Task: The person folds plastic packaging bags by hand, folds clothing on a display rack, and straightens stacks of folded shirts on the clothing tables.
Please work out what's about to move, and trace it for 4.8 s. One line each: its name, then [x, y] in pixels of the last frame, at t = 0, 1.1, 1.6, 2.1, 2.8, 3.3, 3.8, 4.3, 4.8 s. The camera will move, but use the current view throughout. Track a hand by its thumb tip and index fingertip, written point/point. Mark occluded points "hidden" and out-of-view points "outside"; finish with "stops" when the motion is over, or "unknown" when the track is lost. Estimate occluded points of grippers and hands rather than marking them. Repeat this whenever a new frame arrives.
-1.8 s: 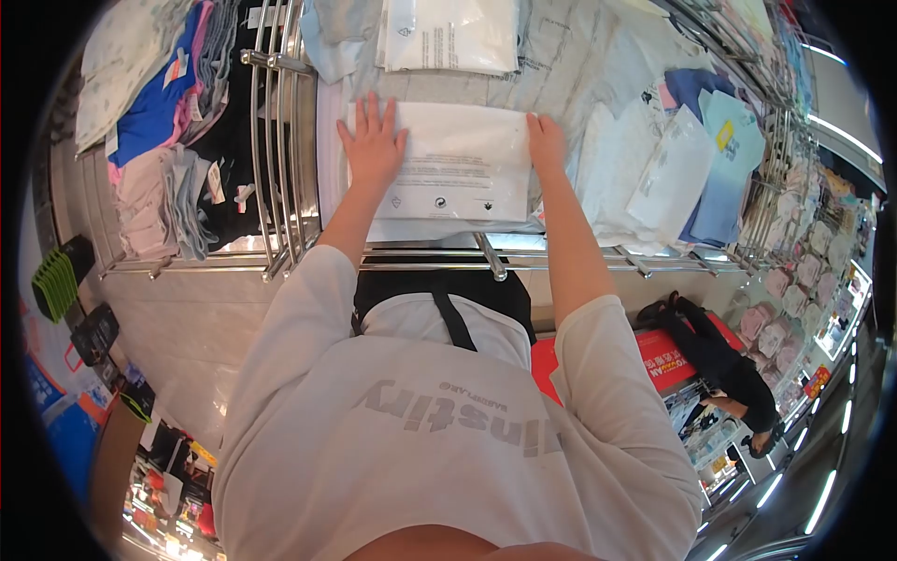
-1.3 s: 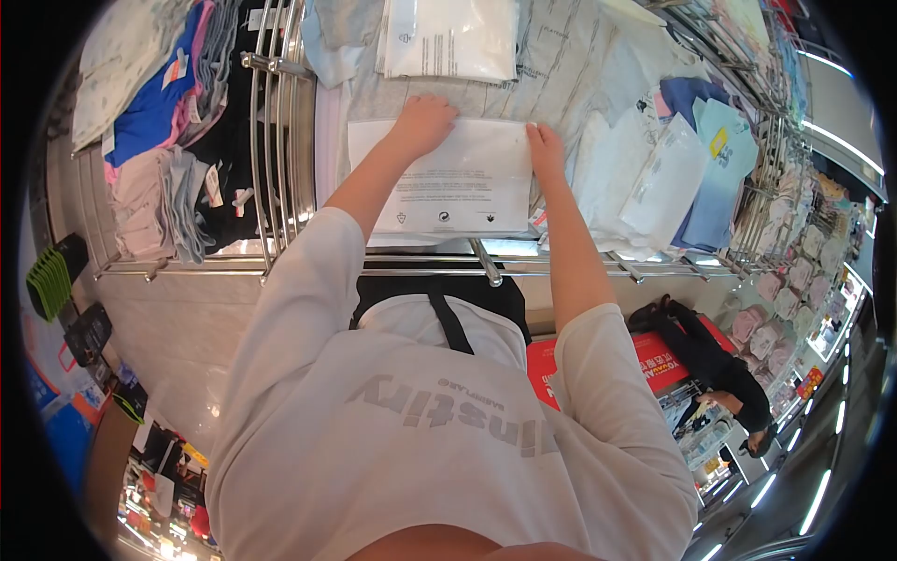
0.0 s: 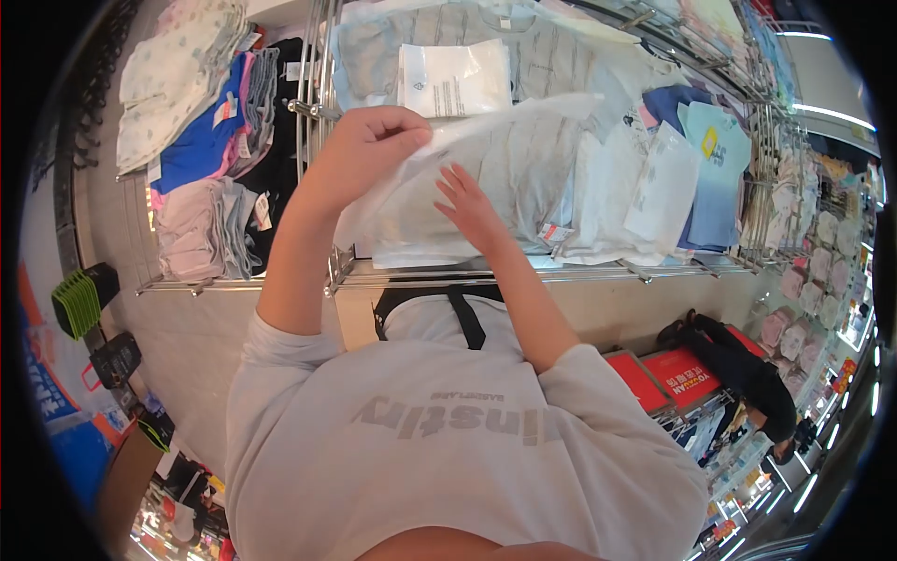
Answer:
white plastic packaging bag: [448, 151] [450, 174] [477, 177] [449, 201] [433, 219] [434, 208] [439, 205] [461, 196] [473, 206]
left hand: [418, 138]/[421, 139] [372, 177]/[378, 179] [425, 203]/[429, 201] [421, 245]/[423, 239] [419, 247]/[423, 242] [413, 251]/[417, 244] [418, 248]/[419, 244] [405, 235]/[401, 227] [409, 241]/[389, 219]
right hand: [457, 186]/[451, 168] [505, 178]/[502, 168] [532, 143]/[530, 137] [395, 222]/[379, 195] [402, 176]/[397, 146] [435, 188]/[429, 159] [457, 171]/[462, 165] [511, 157]/[509, 166] [533, 171]/[527, 176]

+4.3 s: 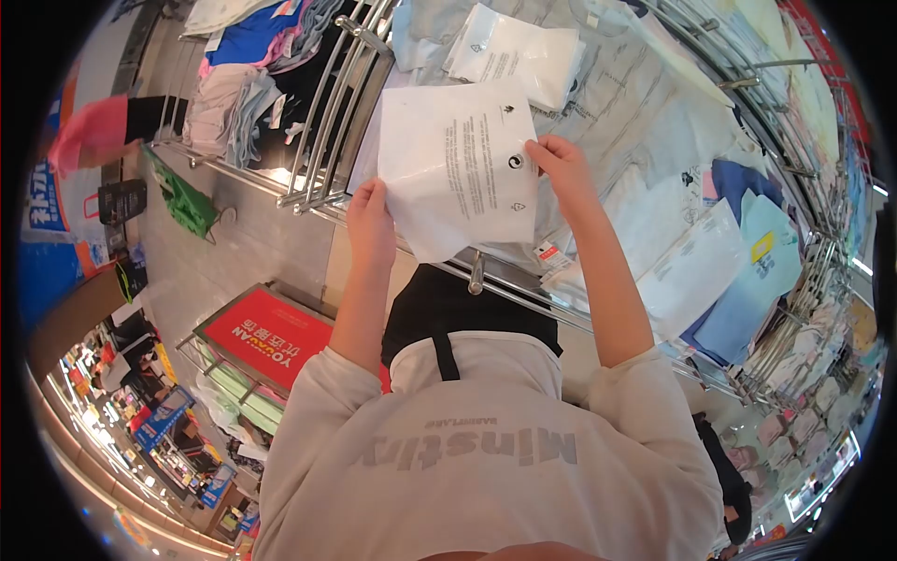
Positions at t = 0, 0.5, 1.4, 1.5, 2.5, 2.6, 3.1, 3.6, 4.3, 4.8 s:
white plastic packaging bag: [455, 164] [455, 175] [494, 165] [489, 166] [485, 156] [484, 154] [482, 156] [485, 158] [481, 151] [478, 151]
left hand: [380, 180]/[384, 172] [372, 183]/[366, 154] [436, 190]/[440, 179] [435, 193]/[436, 185] [441, 143]/[448, 149] [440, 144]/[446, 148] [438, 131]/[440, 132] [436, 127]/[443, 136] [435, 119]/[430, 136] [435, 121]/[426, 135]
right hand: [528, 144]/[522, 154] [541, 164]/[533, 168] [539, 217]/[543, 215] [533, 219]/[539, 216] [534, 147]/[530, 155] [533, 146]/[530, 155] [530, 147]/[530, 158] [534, 133]/[534, 141] [529, 116]/[536, 123] [526, 113]/[540, 118]

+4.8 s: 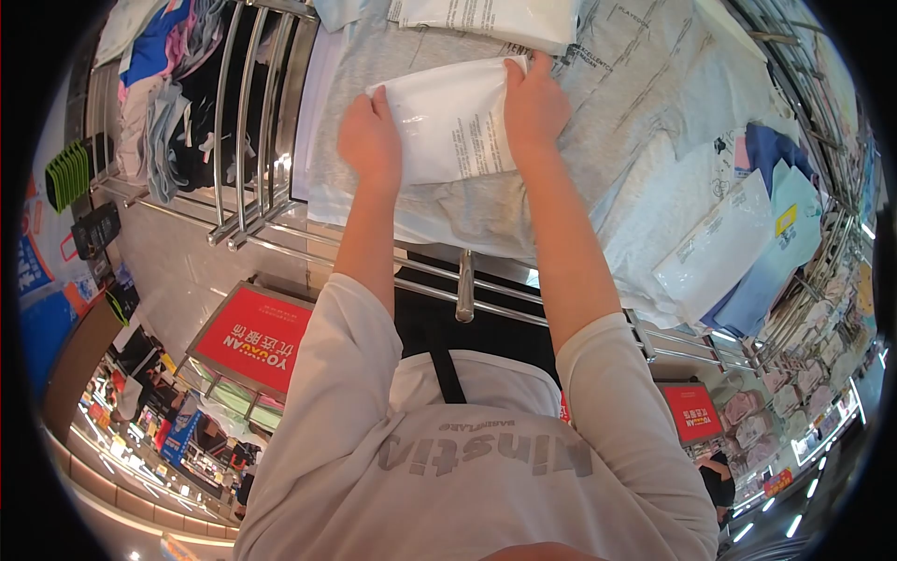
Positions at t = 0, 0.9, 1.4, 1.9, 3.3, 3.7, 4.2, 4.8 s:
white plastic packaging bag: [448, 122] [451, 123] [454, 122] [477, 111] [472, 118] stops
left hand: [382, 91]/[374, 110] [472, 110]/[460, 72] [423, 103]/[388, 73] stops
right hand: [512, 63]/[532, 69] [512, 62]/[528, 78] [512, 65]/[531, 71] [404, 146]/[402, 100] [563, 158]/[570, 142] [522, 178]/[529, 162] [555, 163]/[553, 159] [559, 147]/[563, 148]

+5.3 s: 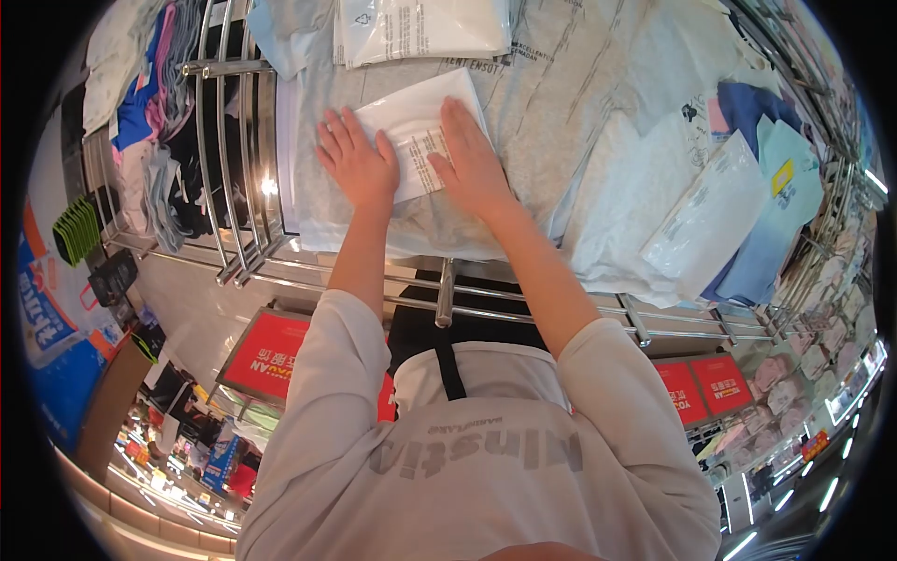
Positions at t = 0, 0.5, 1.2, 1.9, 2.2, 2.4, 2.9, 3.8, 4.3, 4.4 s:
white plastic packaging bag: [421, 136] [431, 132] [410, 140] [414, 139] [420, 138] [418, 142] [446, 145] [354, 237] [293, 295] [290, 287]
left hand: [380, 132]/[345, 108] [383, 133]/[345, 109] [381, 133]/[345, 109] [379, 134]/[342, 109] [378, 134]/[338, 110] [379, 136]/[335, 113] [395, 202]/[379, 166] [331, 296]/[337, 245] [286, 366]/[323, 362] [271, 363]/[306, 363]
right hand: [434, 154]/[452, 104] [330, 202]/[322, 145] [424, 130]/[436, 88] [452, 111]/[485, 76] [449, 110]/[467, 98] [454, 119]/[460, 115] [493, 157]/[501, 150] [446, 251]/[440, 218] [366, 221]/[350, 205] [368, 217]/[362, 202]

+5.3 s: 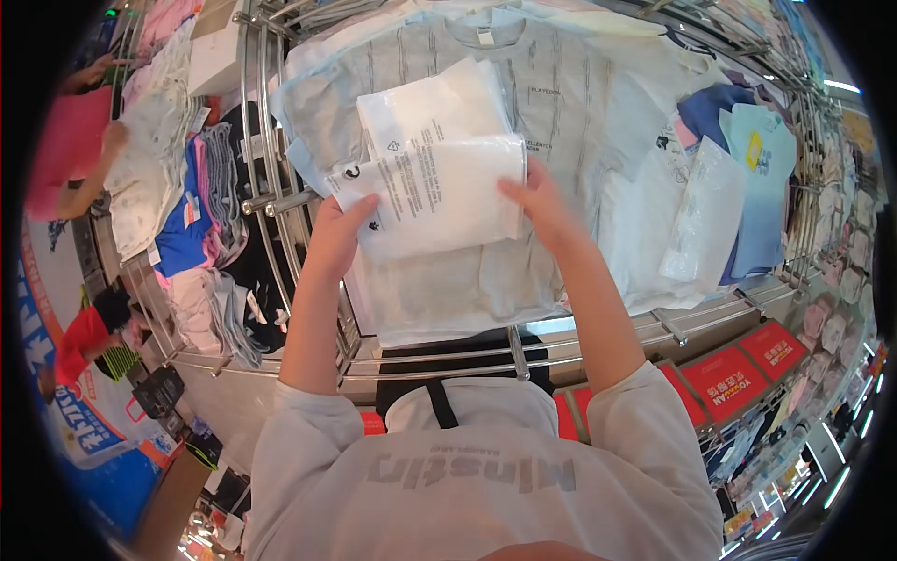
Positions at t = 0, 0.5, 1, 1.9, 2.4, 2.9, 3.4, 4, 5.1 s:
white plastic packaging bag: [435, 194] [421, 122] [436, 125] [440, 141] [439, 140] [439, 138] [435, 128] [451, 121] [433, 124]
left hand: [371, 195]/[376, 182] [364, 124]/[357, 125] [388, 122]/[364, 106] [404, 164]/[379, 152] [396, 145]/[386, 140] [389, 131]/[382, 130] [399, 119]/[380, 91] [433, 115]/[421, 87] [423, 106]/[393, 79]
right hand: [498, 179]/[498, 163] [452, 64]/[476, 68] [481, 77]/[496, 67] [480, 87]/[499, 70] [483, 82]/[496, 65] [487, 87]/[502, 82] [476, 88]/[491, 67] [406, 120]/[411, 84] [445, 98]/[462, 68]

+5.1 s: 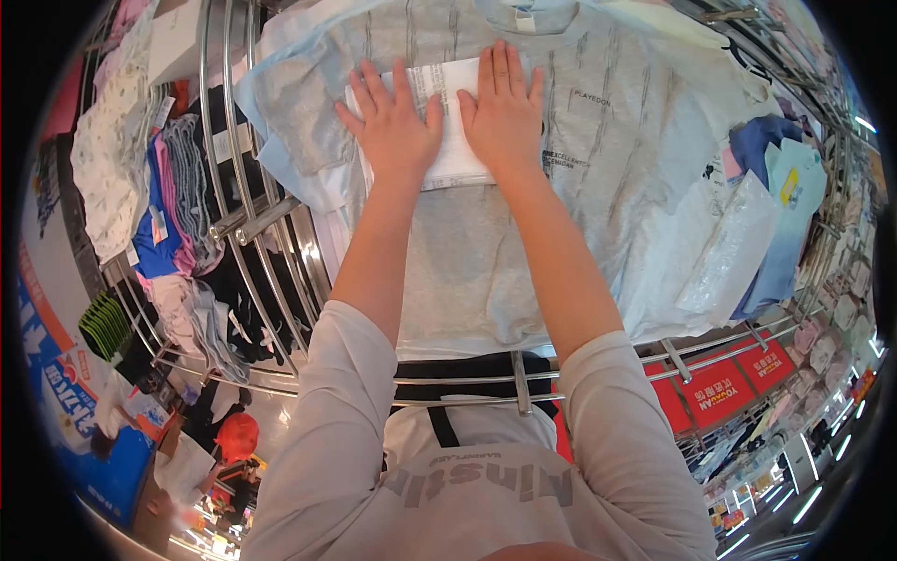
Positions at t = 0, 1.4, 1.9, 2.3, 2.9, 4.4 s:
white plastic packaging bag: [446, 123] [450, 138] [459, 170] [465, 215] [460, 168] [562, 159]
stack of folded white plastic bags: hidden [445, 148] [472, 155] [466, 196] [458, 178] [450, 180]
left hand: [434, 98]/[396, 62] [389, 130]/[366, 118] [389, 176]/[378, 137] [405, 205]/[400, 188] [399, 172]/[385, 158] [387, 177]/[377, 155]
right hand: [464, 92]/[490, 53] [500, 128]/[513, 113] [534, 184]/[541, 139] [530, 205]/[533, 181] [517, 173]/[525, 152] [622, 188]/[616, 180]

